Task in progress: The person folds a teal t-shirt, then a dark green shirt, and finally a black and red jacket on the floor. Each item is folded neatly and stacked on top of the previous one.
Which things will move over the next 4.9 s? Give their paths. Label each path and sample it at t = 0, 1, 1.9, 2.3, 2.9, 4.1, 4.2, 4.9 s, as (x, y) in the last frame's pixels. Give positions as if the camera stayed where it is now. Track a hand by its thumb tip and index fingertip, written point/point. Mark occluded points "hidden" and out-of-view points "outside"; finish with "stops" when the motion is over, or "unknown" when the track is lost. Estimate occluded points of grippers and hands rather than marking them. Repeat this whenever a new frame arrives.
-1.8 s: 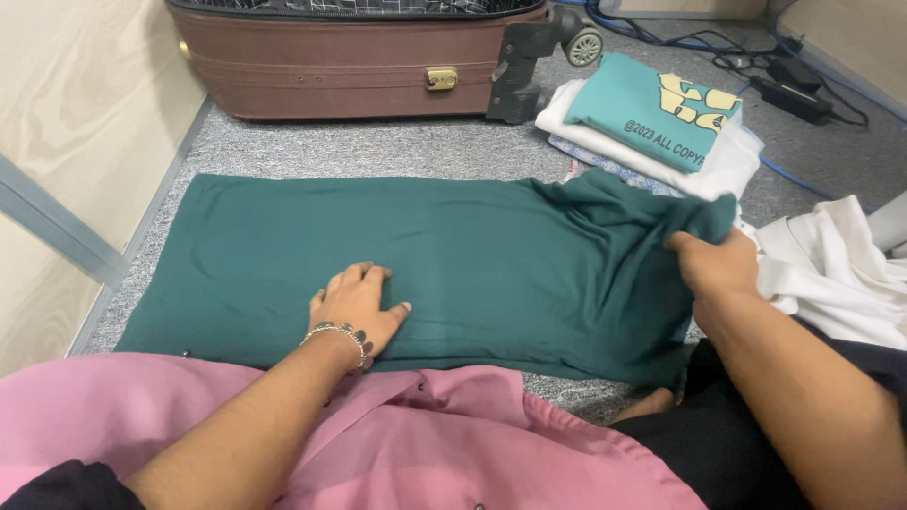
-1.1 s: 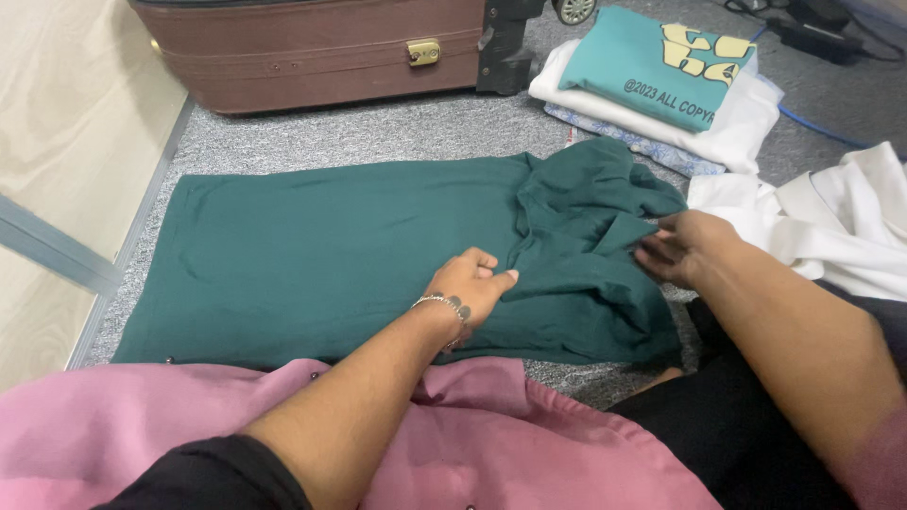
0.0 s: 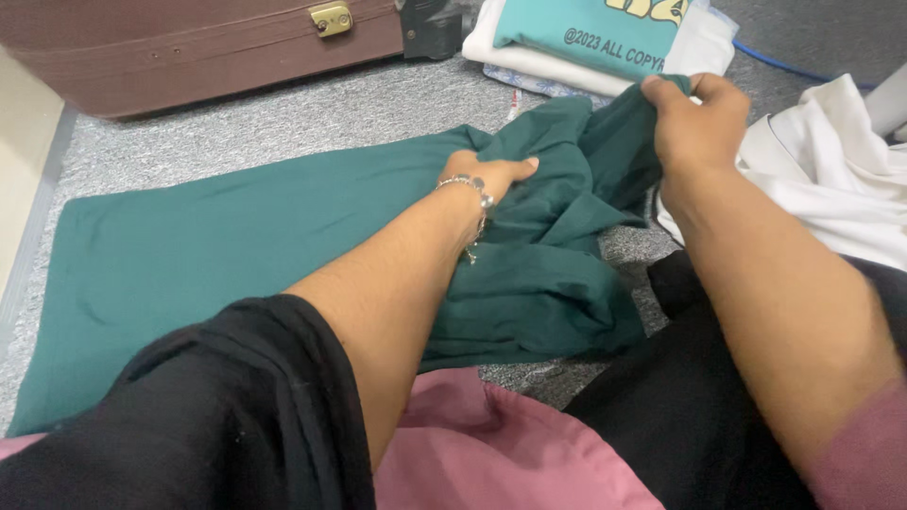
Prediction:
dark green shirt: (347, 234) (393, 237) (359, 228) (364, 235) (368, 253) (372, 253) (377, 253) (391, 249)
left hand: (535, 161)/(474, 161) (578, 266)/(532, 242) (498, 188)/(487, 167) (476, 187)/(447, 178) (612, 176)/(633, 159) (703, 225)/(694, 219) (734, 265)/(721, 254) (800, 340)/(798, 314)
right hand: (656, 86)/(663, 93) (713, 125)/(727, 110) (669, 261)/(662, 247) (665, 243)/(656, 242) (686, 201)/(675, 159) (698, 124)/(688, 162) (696, 124)/(684, 159) (727, 111)/(737, 120)

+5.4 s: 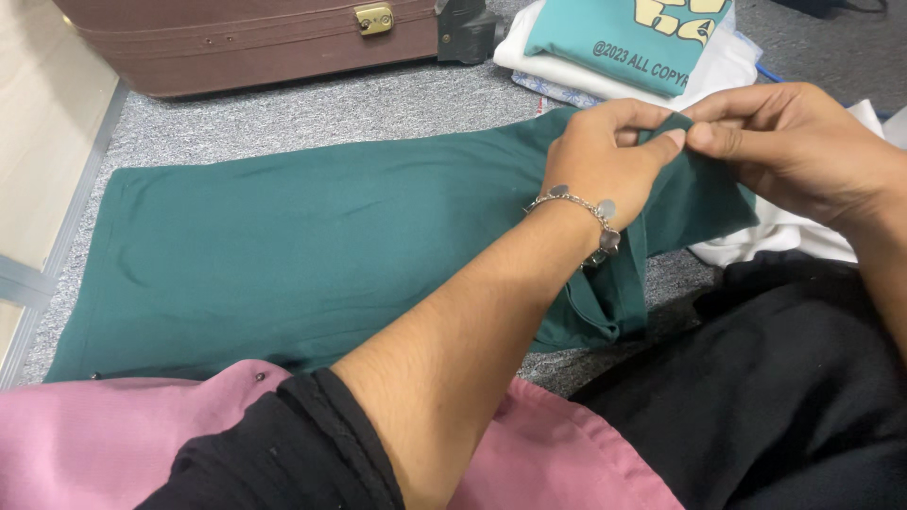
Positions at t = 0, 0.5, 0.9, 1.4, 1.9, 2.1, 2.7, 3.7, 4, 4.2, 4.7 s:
left hand: (680, 138)/(666, 119) (666, 131)/(656, 117) (650, 144)/(656, 106) (644, 158)/(653, 78) (649, 156)/(643, 97) (603, 150)/(605, 127) (697, 201)/(625, 179) (569, 322)/(555, 310) (559, 302)/(545, 292) (521, 254)/(519, 255) (480, 211)/(463, 212)
right hand: (697, 135)/(669, 133) (686, 143)/(676, 122) (692, 138)/(684, 126) (683, 134)/(675, 122) (679, 140)/(660, 115) (675, 136)/(659, 131) (682, 126)/(667, 118) (759, 114)/(741, 115) (765, 106)/(751, 105) (728, 94)/(721, 96) (611, 117)/(615, 97)

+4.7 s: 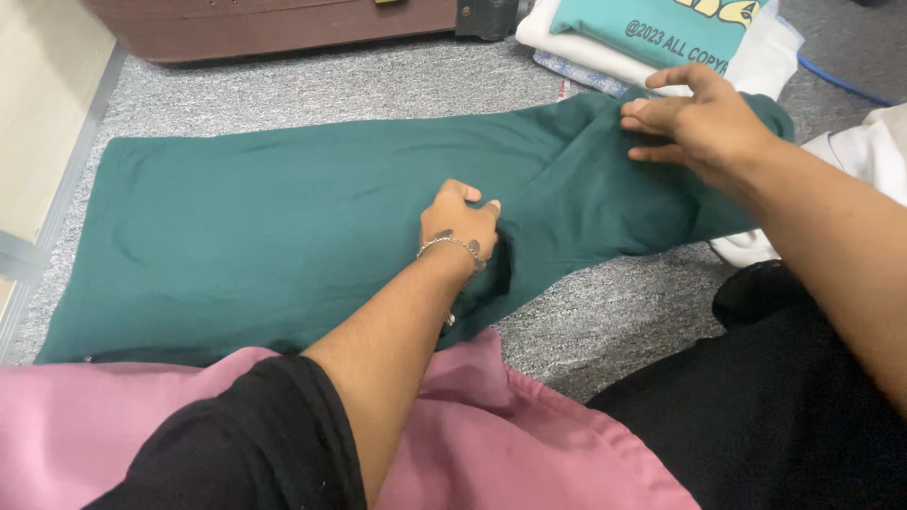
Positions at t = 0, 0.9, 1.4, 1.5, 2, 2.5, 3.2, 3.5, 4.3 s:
dark green shirt: (390, 224) (385, 231) (381, 234) (368, 232) (337, 238) (334, 236) (395, 254) (367, 244) (388, 268)
left hand: (498, 201)/(479, 201) (562, 335)/(531, 325) (553, 298)/(514, 275) (513, 246)/(485, 241) (474, 227)/(468, 243) (451, 260)/(433, 262) (516, 123)/(506, 79) (498, 125)/(470, 110) (518, 126)/(496, 120)
right hand: (644, 105)/(649, 84) (736, 146)/(761, 171) (757, 83)/(740, 90) (715, 56)/(700, 39) (509, 236)/(498, 210) (596, 280)/(597, 222) (593, 278)/(611, 239) (608, 273)/(620, 246) (597, 278)/(606, 248)

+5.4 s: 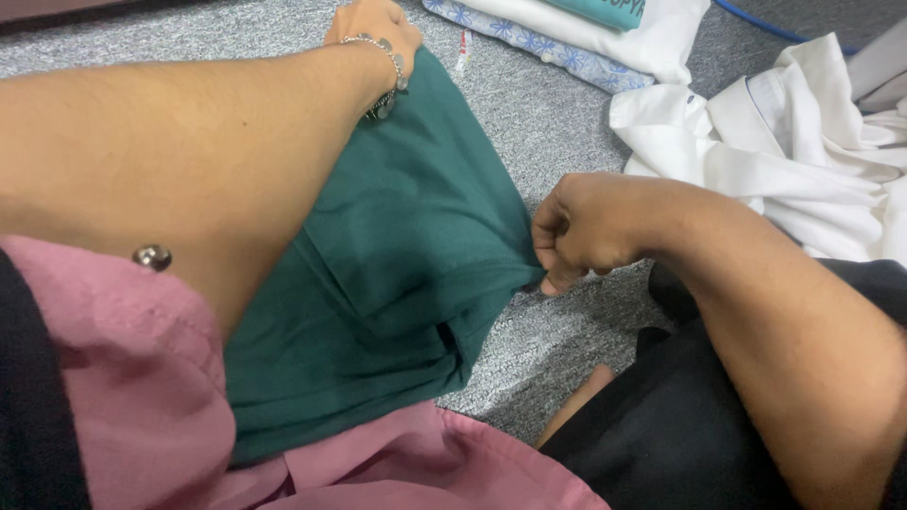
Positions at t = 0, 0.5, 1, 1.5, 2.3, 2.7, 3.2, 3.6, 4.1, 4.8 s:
dark green shirt: (312, 269) (210, 246) (210, 246) (210, 246) (239, 244) (226, 251) (228, 254) (205, 264) (160, 278) (129, 261)
left hand: (409, 41)/(406, 50) (454, 165)/(423, 94) (462, 182)/(500, 218) outside (233, 362)/(198, 278) (62, 316)/outside (414, 380)/(365, 287) (535, 327)/(463, 217) (420, 241)/(402, 213) (115, 343)/(182, 345)
right hand: (545, 292)/(568, 276) (518, 226)/(519, 209) (485, 189)/(470, 189) (513, 180)/(514, 179) (487, 213)/(530, 181) (486, 208)/(524, 188) (488, 208)/(500, 209) (484, 200)/(491, 214) (509, 112)/(477, 183) (460, 162)/(454, 206)

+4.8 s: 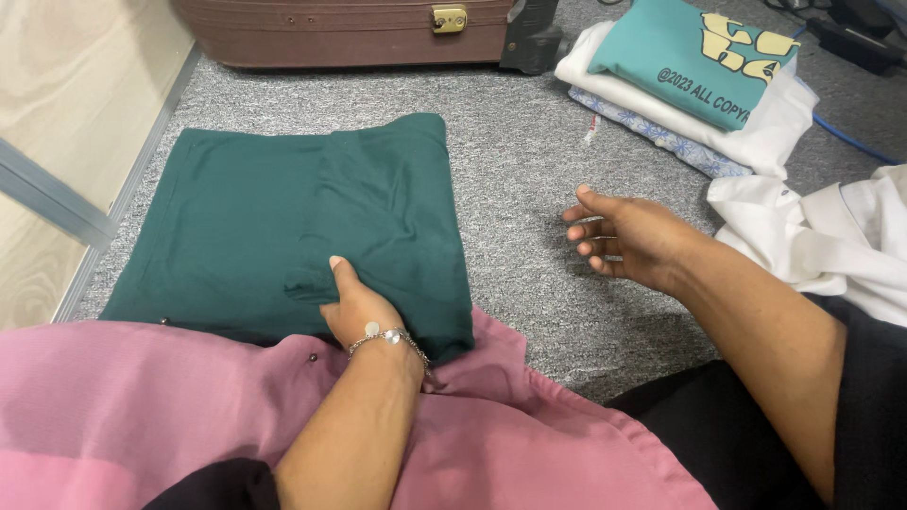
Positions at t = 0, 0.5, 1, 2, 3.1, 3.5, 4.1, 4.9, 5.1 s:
dark green shirt: (305, 229) (305, 231) (299, 230) (296, 228) (493, 163) (446, 59) (464, 205) (455, 217) (454, 234)
left hand: (335, 256)/(352, 280) (412, 288)/(363, 322) (395, 318)/(393, 326) (378, 245)/(380, 294) (383, 133)/(424, 154) outside/(364, 21) (361, 258)/(332, 257) (500, 346)/(448, 340) (564, 446)/(498, 409)
right hand: (581, 190)/(567, 222) (574, 199)/(563, 226) (563, 212)/(562, 227) (518, 246)/(524, 265) (657, 94)/(637, 95) outside (587, 260)/(591, 265) (593, 314)/(617, 283) (588, 307)/(607, 290)

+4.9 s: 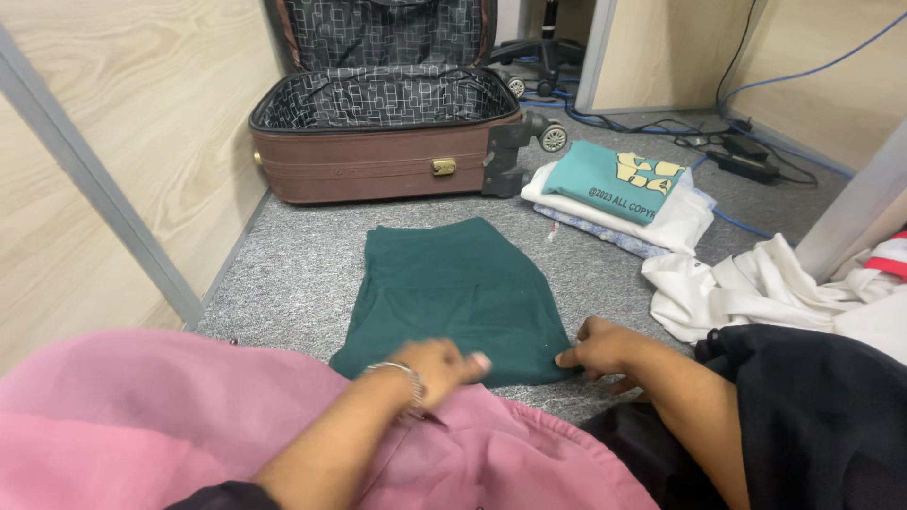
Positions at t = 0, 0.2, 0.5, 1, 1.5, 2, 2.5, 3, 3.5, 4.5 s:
dark green shirt: (453, 300) (453, 310) (453, 310) (453, 310) (453, 310) (453, 310) (453, 306) (456, 324) (453, 323) (444, 308)
left hand: (482, 371)/(449, 379) (533, 443)/(490, 437) (518, 469)/(481, 453) (474, 427)/(465, 426) (422, 420)/(426, 324) (394, 411)/(421, 335) (375, 367)/(402, 364) (363, 339)/(423, 322) (376, 345)/(409, 327) (382, 344)/(366, 340)
right hand: (556, 360)/(575, 340) (547, 351)/(564, 342) (530, 339)/(545, 335) (534, 322)/(543, 320) (545, 413)/(509, 321) (517, 401)/(479, 328) (549, 366)/(520, 348) (572, 355)/(503, 330) (545, 337)/(514, 330) (521, 339)/(534, 320)

